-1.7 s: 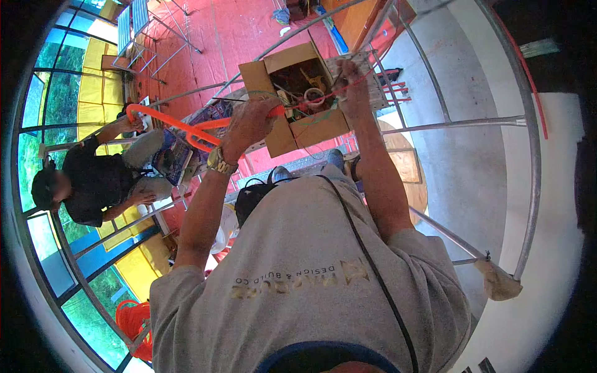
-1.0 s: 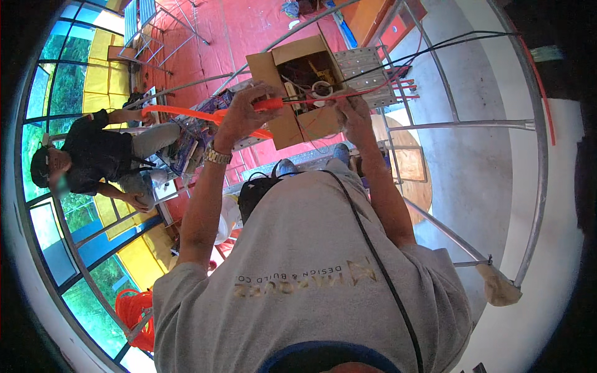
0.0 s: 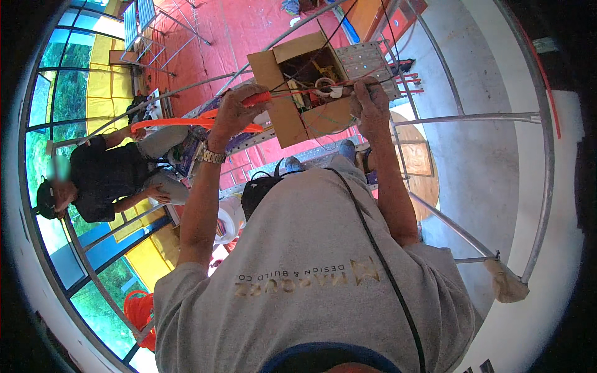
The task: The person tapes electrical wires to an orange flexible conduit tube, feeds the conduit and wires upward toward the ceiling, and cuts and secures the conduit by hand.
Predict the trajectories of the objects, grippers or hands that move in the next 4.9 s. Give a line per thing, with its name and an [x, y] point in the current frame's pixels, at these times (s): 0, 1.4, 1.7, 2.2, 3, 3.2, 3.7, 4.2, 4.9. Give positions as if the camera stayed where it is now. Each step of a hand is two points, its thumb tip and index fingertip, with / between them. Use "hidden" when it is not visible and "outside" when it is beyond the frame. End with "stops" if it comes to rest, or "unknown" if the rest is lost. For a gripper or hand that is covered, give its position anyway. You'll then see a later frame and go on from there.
orange flexible conduit: [196, 122] [195, 125] [199, 132] [202, 136] [200, 132] [201, 139] [212, 138] [199, 122] [208, 122]
black and red wires: [340, 82] [353, 72] [352, 60] [344, 55] [345, 56] [339, 57] [336, 55] [351, 50] [360, 39]
green wires: [319, 116] [319, 116] [319, 116] [319, 116] [319, 116] [319, 116] [319, 116] [319, 116] [312, 80]
left hand: [269, 102]/[264, 89] [275, 104]/[269, 92] [285, 108]/[277, 95] [284, 106]/[278, 95] [278, 94]/[274, 85] [280, 96]/[274, 88] [286, 95]/[281, 89] [282, 97]/[274, 89] [279, 85]/[274, 81]
right hand: [360, 80]/[354, 83] [336, 76]/[331, 81] [321, 72]/[320, 80] [305, 88]/[307, 84] [314, 70]/[314, 78] [309, 73]/[310, 83] [300, 82]/[307, 87] [333, 66]/[327, 68] [339, 44]/[332, 53]

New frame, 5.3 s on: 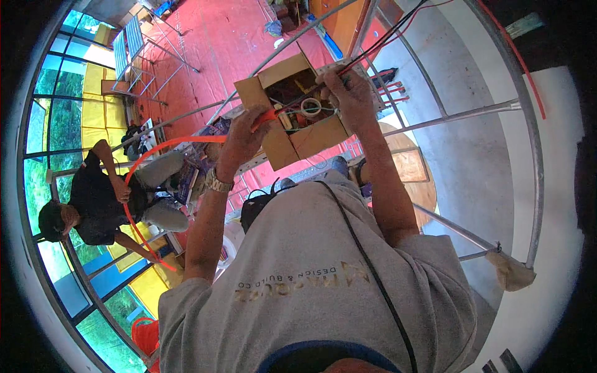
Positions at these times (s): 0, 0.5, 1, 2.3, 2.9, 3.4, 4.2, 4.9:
orange flexible conduit: [191, 139] [186, 154] [179, 142] [190, 149] [201, 148] [201, 155] [188, 147] [183, 131]
black and red wires: [354, 62] [358, 62] [361, 66] [361, 74] [374, 84] [350, 61] [317, 49] [332, 54]
green wires: [294, 111] [302, 116] hidden hidden hidden [320, 119] [312, 120] [331, 128]
left hand: [275, 119]/[271, 107] [279, 115]/[281, 121] [278, 118]/[273, 107] [286, 128]/[286, 113] [322, 117]/[319, 100] [315, 101]/[306, 102] [292, 89]/[290, 86] [271, 91]/[276, 78]
right hand: [325, 73]/[321, 79] [336, 70]/[326, 80] [320, 86]/[318, 89] [307, 105]/[306, 107] [353, 84]/[324, 81] [336, 89]/[311, 98] [328, 136]/[322, 137] [368, 138]/[365, 129]

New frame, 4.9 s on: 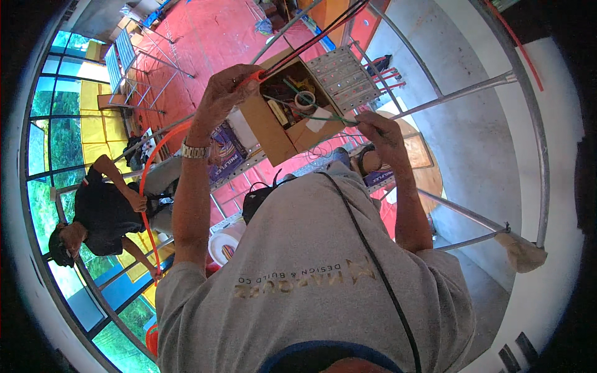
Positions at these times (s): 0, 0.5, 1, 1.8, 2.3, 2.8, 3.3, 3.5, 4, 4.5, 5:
orange flexible conduit: [173, 133] [176, 120] [175, 113] [177, 113] [178, 124] [176, 122] [179, 125] [182, 118] [180, 115] [189, 113] [183, 120]
black and red wires: [312, 42] [341, 54] [342, 58] [338, 52] [337, 55] [348, 52] [347, 51] [346, 53] [341, 48] [361, 55] [346, 49]
green wires: [322, 117] [329, 109] [329, 96] [324, 102] [321, 91] [312, 81] [303, 88] [302, 90] [317, 95] [305, 92] [316, 88]
left hand: [255, 85]/[260, 72] [268, 95]/[270, 78] [270, 96]/[272, 81] [272, 92]/[272, 78] [267, 93]/[270, 82] [272, 96]/[272, 85] [273, 99]/[274, 86] [277, 99]/[275, 88] [276, 97]/[276, 84] [289, 95]/[290, 80] [277, 104]/[286, 85]
right hand: [360, 123]/[356, 115] [361, 112]/[358, 115] [358, 98]/[355, 101] [353, 107]/[349, 98] [360, 98]/[349, 81] [337, 78]/[335, 72] [318, 89]/[320, 86] [313, 94]/[317, 90] [332, 100]/[326, 100] [311, 94]/[312, 90] [339, 87]/[338, 85]

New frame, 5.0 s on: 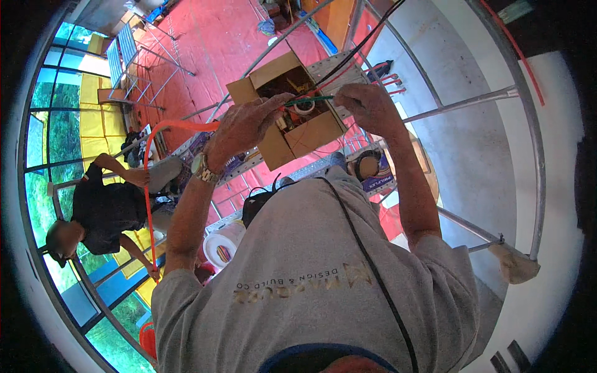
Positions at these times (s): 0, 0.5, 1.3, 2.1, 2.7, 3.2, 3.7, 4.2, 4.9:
orange flexible conduit: [182, 125] [193, 128] [195, 132] [231, 141] [209, 144] [216, 121] [194, 105] [164, 89] [184, 98]
black and red wires: [350, 60] [366, 57] [354, 61] [375, 59] [378, 48] [373, 38] [383, 61] [407, 67] [422, 55]
green wires: [317, 98] [321, 110] [330, 83] [360, 87] [339, 90] [330, 78] [338, 89] [346, 97] [330, 90]
left hand: [277, 113]/[287, 94] [291, 114]/[296, 97] [294, 109]/[297, 92] [286, 115]/[281, 121] [305, 117]/[297, 117] [301, 100]/[295, 89] [313, 115]/[313, 95] [304, 128]/[321, 107] [290, 108]/[293, 81]
right hand: [340, 98]/[339, 95] [342, 114]/[335, 104] [379, 64]/[334, 51] [397, 59]/[359, 71] [398, 49]/[364, 64] [384, 47]/[357, 46] [345, 64]/[322, 62] [312, 118]/[299, 83] [353, 93]/[350, 83]

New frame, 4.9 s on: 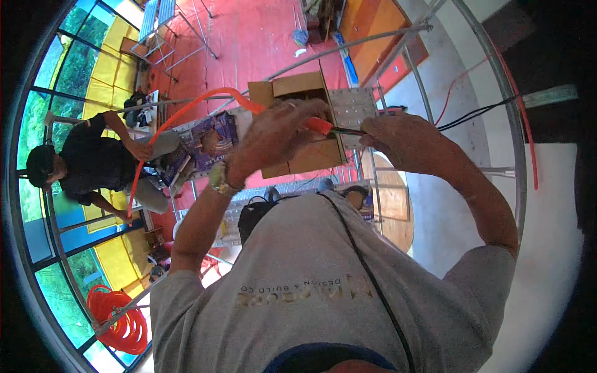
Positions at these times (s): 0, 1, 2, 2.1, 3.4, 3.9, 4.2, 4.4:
orange flexible conduit: [219, 90] [188, 95] [211, 113] [215, 117] [179, 109] [182, 124] [178, 127] [172, 122]
black and red wires: [443, 128] [431, 134] [438, 134] [437, 133] [440, 119] [445, 113] [471, 98] [478, 94]
green wires: [353, 132] [355, 131] [363, 143] [360, 142] [366, 131] [375, 140] [394, 117] [390, 117]
left hand: [312, 136]/[323, 113] [303, 128]/[296, 120] [316, 144]/[316, 129] [316, 141]/[317, 126] [307, 132]/[313, 115] [324, 145]/[321, 133] [315, 129]/[311, 106] [310, 129]/[302, 108]
right hand: [372, 142]/[372, 131] [360, 134]/[361, 129] [377, 145]/[374, 138] [374, 144]/[371, 136] [380, 133]/[382, 131] [392, 148]/[394, 136] [434, 128]/[427, 111] [430, 129]/[422, 114]

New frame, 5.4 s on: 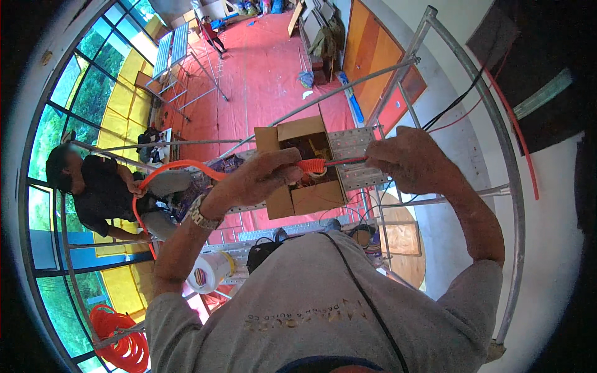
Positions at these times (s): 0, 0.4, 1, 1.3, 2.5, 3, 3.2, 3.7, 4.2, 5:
orange flexible conduit: [191, 163] [186, 145] [182, 171] [171, 176] [192, 171] [197, 177] [199, 178] [180, 185] [210, 162] [223, 177]
black and red wires: [434, 123] [433, 125] [436, 117] [441, 119] [481, 88] [441, 102] [438, 88] [365, 66] [348, 51] [276, 98]
green wires: [354, 160] [352, 142] [356, 163] [355, 167] [365, 127] [365, 148] [364, 168] [360, 125] [368, 99] [331, 147]
left hand: [299, 170]/[294, 169] [285, 148]/[287, 128] [297, 170]/[298, 181] [288, 185]/[295, 183] [286, 142]/[283, 148] [338, 166]/[332, 148] [343, 142]/[336, 138] [302, 100]/[292, 112] [274, 93]/[263, 107] [245, 123]/[245, 123]
right hand: [377, 165]/[377, 157] [371, 147]/[372, 145] [383, 163]/[377, 157] [390, 168]/[382, 164] [408, 129]/[404, 114] [371, 150]/[372, 135] [354, 147]/[352, 124] [341, 161]/[359, 133] [399, 136]/[406, 108] [350, 182]/[352, 169]

